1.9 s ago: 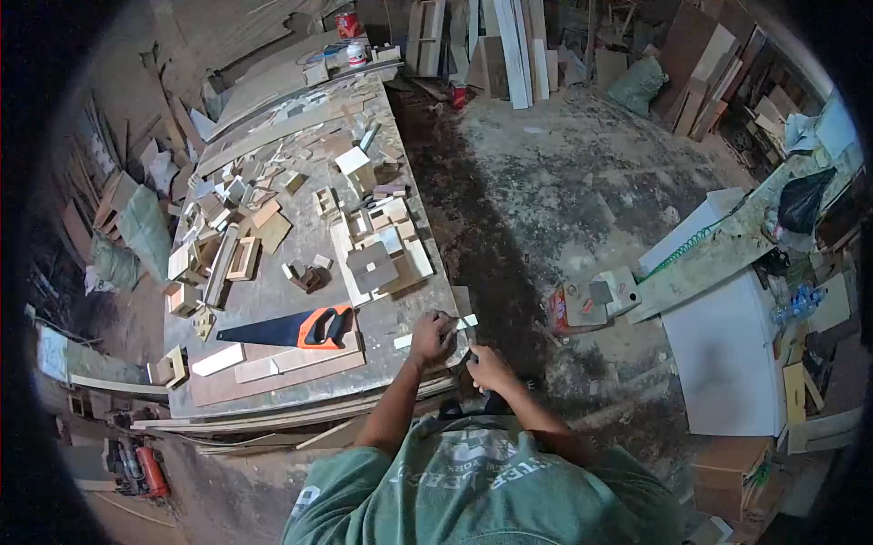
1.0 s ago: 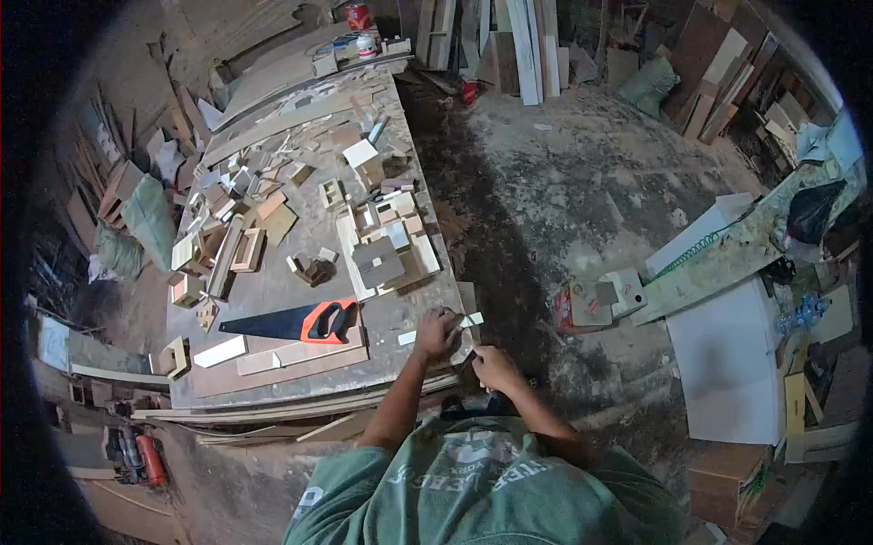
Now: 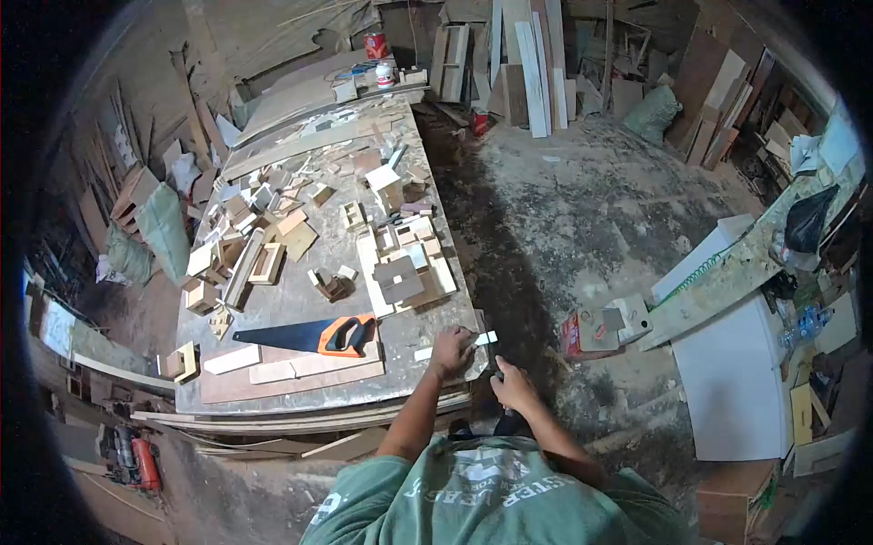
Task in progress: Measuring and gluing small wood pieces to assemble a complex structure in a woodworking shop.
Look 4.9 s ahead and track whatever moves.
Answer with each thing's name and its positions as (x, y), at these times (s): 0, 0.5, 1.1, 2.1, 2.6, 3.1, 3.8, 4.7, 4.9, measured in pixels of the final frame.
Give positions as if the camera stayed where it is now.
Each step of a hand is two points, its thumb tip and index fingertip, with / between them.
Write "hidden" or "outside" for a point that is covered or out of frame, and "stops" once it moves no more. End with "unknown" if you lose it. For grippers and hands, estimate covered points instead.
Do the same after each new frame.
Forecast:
white wood strip: (456, 346) (455, 346) (446, 341) (508, 293) (515, 274) (509, 250) (467, 188) (474, 158) (466, 157)
thin saw blade with black handle: (491, 354) (498, 354) (498, 336) (522, 289) (539, 262) (523, 248) (468, 136) (477, 130) (480, 132)
left hand: (473, 347)/(472, 335) (473, 347)/(472, 335) (445, 348)/(441, 340) (491, 276)/(501, 275) (501, 260)/(509, 252) (501, 237)/(506, 231) (480, 184)/(484, 181) (471, 156)/(478, 159) (470, 161)/(473, 169)
right hand: (492, 376)/(498, 355) (496, 378)/(503, 358) (498, 364)/(503, 339) (553, 317)/(540, 296) (560, 283)/(551, 265) (547, 265)/(539, 249) (508, 151)/(499, 146) (498, 136)/(496, 137) (497, 134)/(493, 135)

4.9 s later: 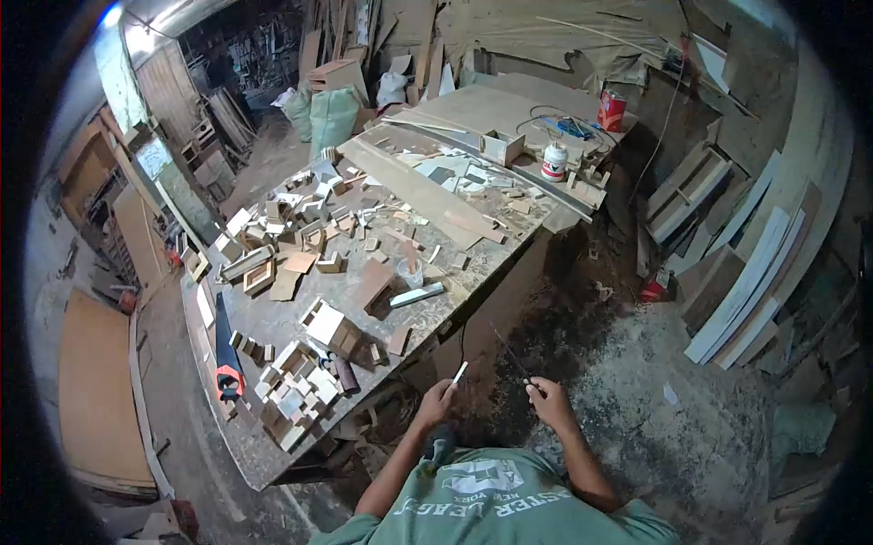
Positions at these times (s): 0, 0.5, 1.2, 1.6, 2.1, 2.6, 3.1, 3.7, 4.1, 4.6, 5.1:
white wood strip: (457, 377) (455, 347) (446, 255) (428, 237) (440, 244) stops
thin saw blade with black handle: (517, 362) (508, 312) (500, 254) (482, 230) (501, 216) (490, 213) (477, 215) (486, 186) (494, 185) (502, 186) (509, 181)
brown wood strip: (404, 238) (404, 238) (404, 238) (404, 238) (402, 241) (427, 241) (451, 235) (488, 222) (481, 217) (486, 212) (484, 196)
left hand: (455, 386)/(456, 392) (456, 356)/(449, 356) (463, 267)/(448, 260) (434, 242)/(417, 236) (420, 256)/(413, 256) (438, 260)/(442, 262) (467, 269)/(466, 262) (480, 253)/(487, 260) (467, 249)/(458, 245) (462, 248)/(454, 246) (452, 240)/(446, 240)
right hand: (529, 387)/(530, 380) (522, 351)/(525, 355) (517, 295)/(521, 294) (503, 269)/(505, 264) (524, 248)/(524, 245) (506, 245)/(509, 240) (494, 250)/(499, 247) (488, 218)/(488, 227) (495, 219)/(492, 224) (503, 223)/(499, 224) (504, 211)/(497, 211)

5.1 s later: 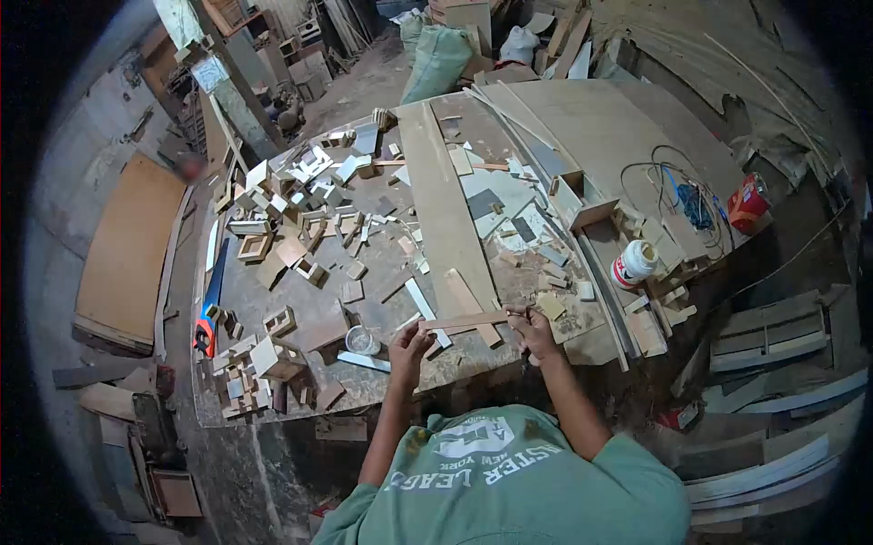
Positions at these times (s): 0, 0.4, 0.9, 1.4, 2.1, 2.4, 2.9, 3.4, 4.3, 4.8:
thin saw blade with black handle: (525, 302) (525, 305) (510, 330) (498, 291) (448, 283) (436, 280) (443, 297) stops
brown wood strip: (465, 320) (479, 323) (469, 357) (452, 316) (434, 317) stops
small wooden block assembly: (306, 396) (306, 396) (306, 396) (306, 396) (306, 396) (299, 391) (310, 391) (339, 388) (334, 378) (352, 378)
left hand: (420, 332)/(422, 321) (438, 334)/(438, 337) (454, 380)/(449, 377) (401, 398)/(399, 391) (311, 393)/(301, 390) (308, 389)/(304, 389) (308, 396)/(315, 387) (338, 390)/(344, 378) (338, 379)/(348, 372) (358, 382)/(357, 367)
right hand: (511, 320)/(507, 312) (524, 309)/(521, 316) (507, 330)/(505, 327) (486, 302)/(488, 297) (463, 308)/(462, 290) (453, 313)/(454, 293) (393, 362)/(389, 350) (366, 369)/(364, 359) (350, 393)/(339, 379) (380, 327)/(387, 310)

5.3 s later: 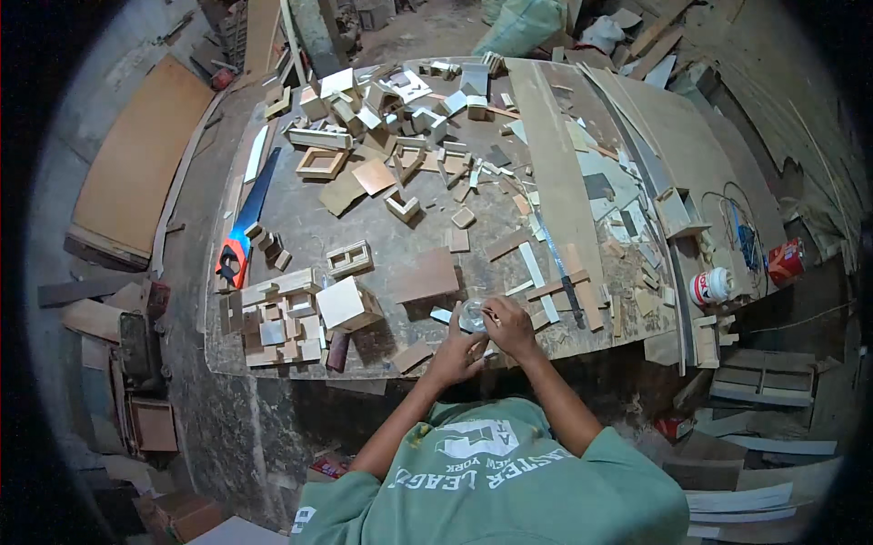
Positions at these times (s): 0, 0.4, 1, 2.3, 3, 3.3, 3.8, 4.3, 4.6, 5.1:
small wooden block assembly: (473, 347) (473, 340) (484, 346) (427, 277) stops
clear plastic glue cup: (473, 316) (474, 308) (484, 316) (496, 313) (498, 318) (500, 329) (493, 336) (498, 350) stops
wooden glue spreader stick: (490, 312) (486, 316) (505, 315) (512, 314) (517, 333) (534, 354) (537, 343) (516, 369) (514, 358) (527, 362)
left hand: (480, 359)/(487, 335) (477, 348)/(485, 324) (487, 359)/(498, 335) (415, 279)/(405, 273) (501, 333)/(492, 303) (512, 340)/(500, 310) (502, 343)/(490, 313) (506, 359)/(501, 328) (507, 358)/(500, 328) (506, 349)/(482, 324)
right hand: (488, 316)/(489, 307) (485, 319)/(482, 310) (505, 314)/(504, 308) (512, 319)/(510, 309) (516, 335)/(518, 327) (525, 349)/(529, 341) (544, 350)/(546, 340) (516, 370)/(511, 355) (510, 361)/(511, 348) (510, 358)/(516, 346)

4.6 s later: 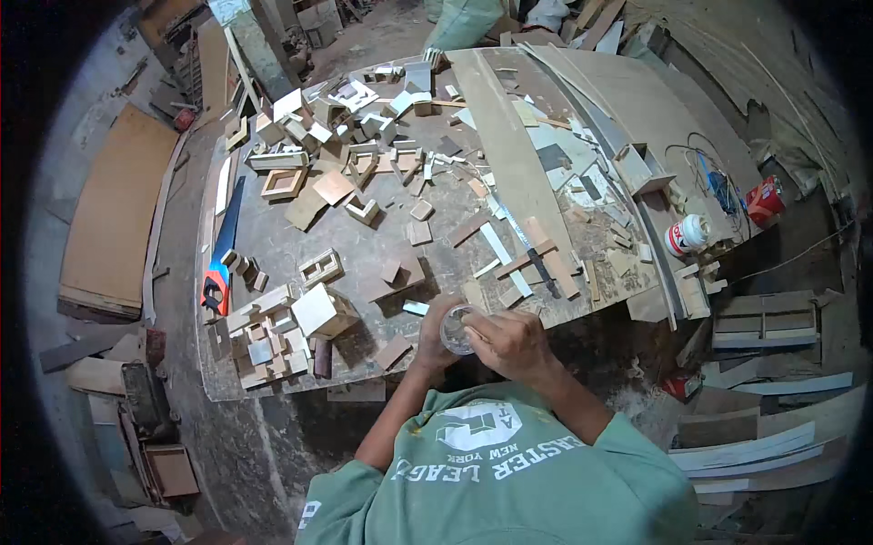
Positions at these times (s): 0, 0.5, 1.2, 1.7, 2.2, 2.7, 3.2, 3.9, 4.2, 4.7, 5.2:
clear plastic glue cup: (462, 330) (459, 333) (461, 341) (469, 354) (469, 366) (462, 367) (455, 363) (445, 332) (455, 328) (446, 284) (444, 280)
wooden glue spreader stick: (473, 331) (486, 332) (473, 336) (475, 343) (472, 355) (478, 376) (477, 358) (524, 321) (548, 314) (555, 305) (541, 290)
left hand: (477, 337)/(463, 307) (474, 328)/(444, 306) (470, 341)/(454, 310) (471, 356)/(470, 323) (463, 369)/(473, 331) (465, 362)/(463, 323) (452, 340)/(433, 318) (467, 334)/(441, 310) (472, 333)/(447, 307) (460, 294)/(434, 270) (456, 290)/(432, 273)
right hand: (475, 337)/(472, 323) (473, 334)/(476, 320) (472, 347)/(468, 332) (469, 344)/(462, 331) (478, 360)/(460, 352) (475, 371)/(465, 359) (455, 354)/(451, 341) (533, 322)/(534, 313) (569, 311)/(561, 304) (571, 307)/(572, 300) (551, 306)/(559, 301)

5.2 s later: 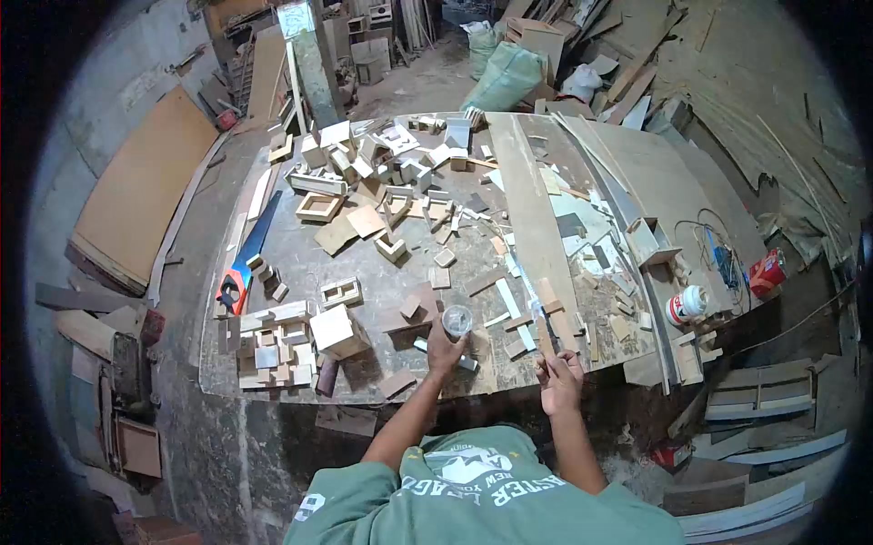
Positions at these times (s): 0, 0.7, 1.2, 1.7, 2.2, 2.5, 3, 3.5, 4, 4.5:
small wooden block assembly: (411, 307) (411, 307) (408, 306) (423, 320) (416, 342) (430, 341) (437, 343) (444, 346) (450, 345) (448, 339)
wooden glue spreader stick: (544, 341) (534, 339) (521, 342) (482, 334) (470, 343) (476, 351) (488, 357) (477, 351) stops
left hand: (465, 334)/(445, 315) (424, 335)/(410, 326) (410, 321)/(390, 305) (420, 330)/(413, 317) (411, 337)/(413, 324) (422, 335)/(430, 322) (428, 340)/(431, 328) (432, 346)/(440, 339) (441, 341)/(448, 333) (440, 337)/(447, 330)
right hand: (552, 356)/(560, 353) (536, 356)/(539, 343) (522, 355)/(525, 345) (495, 349)/(495, 342) (486, 356)/(483, 344) (492, 362)/(489, 351) (500, 372)/(499, 356) (489, 367)/(486, 355) (494, 368)/(489, 356) (494, 376)/(493, 362)

